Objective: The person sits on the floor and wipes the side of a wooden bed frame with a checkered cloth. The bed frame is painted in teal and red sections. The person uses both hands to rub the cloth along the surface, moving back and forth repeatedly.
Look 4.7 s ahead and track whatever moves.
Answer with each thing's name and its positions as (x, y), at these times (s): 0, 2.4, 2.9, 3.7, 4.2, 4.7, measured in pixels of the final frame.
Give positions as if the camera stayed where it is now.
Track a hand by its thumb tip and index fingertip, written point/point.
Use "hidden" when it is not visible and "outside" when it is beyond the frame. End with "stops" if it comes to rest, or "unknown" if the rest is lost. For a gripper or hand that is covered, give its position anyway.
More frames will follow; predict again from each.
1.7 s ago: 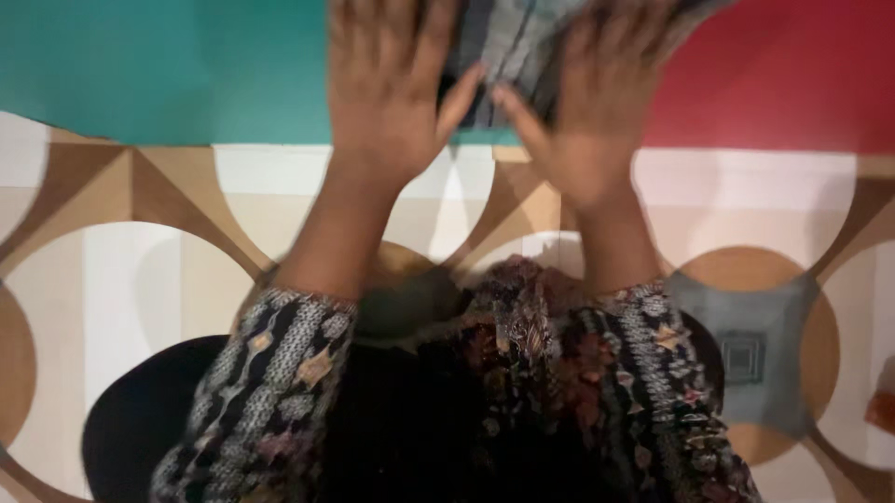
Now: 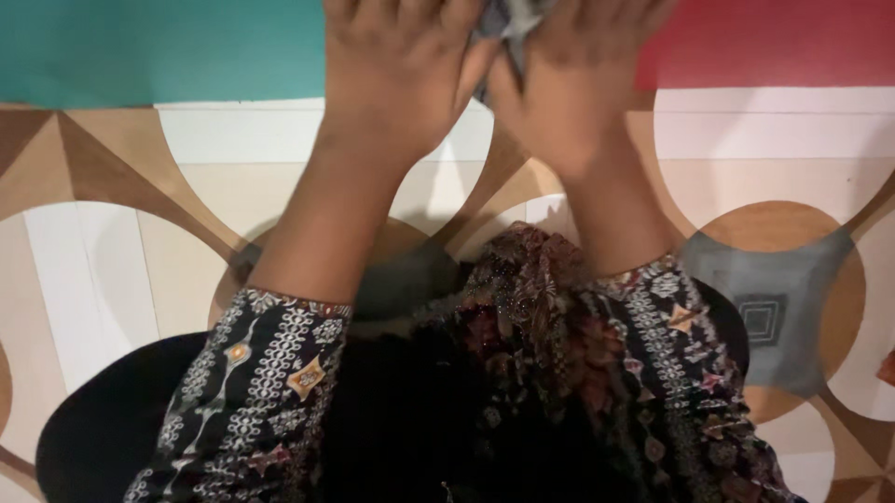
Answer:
grey checkered cloth: (503, 25) (540, 47) (532, 23) (474, 56) (471, 58) outside
left hand: (475, 50)/outside (512, 34)/(478, 16) (499, 41)/(487, 7) (460, 126)/(455, 30) (440, 119)/(450, 34) (478, 33)/outside
right hand: (508, 51)/outside (512, 61)/outside (526, 52)/(534, 0) (455, 133)/(503, 38) (477, 124)/(497, 36) (556, 24)/outside

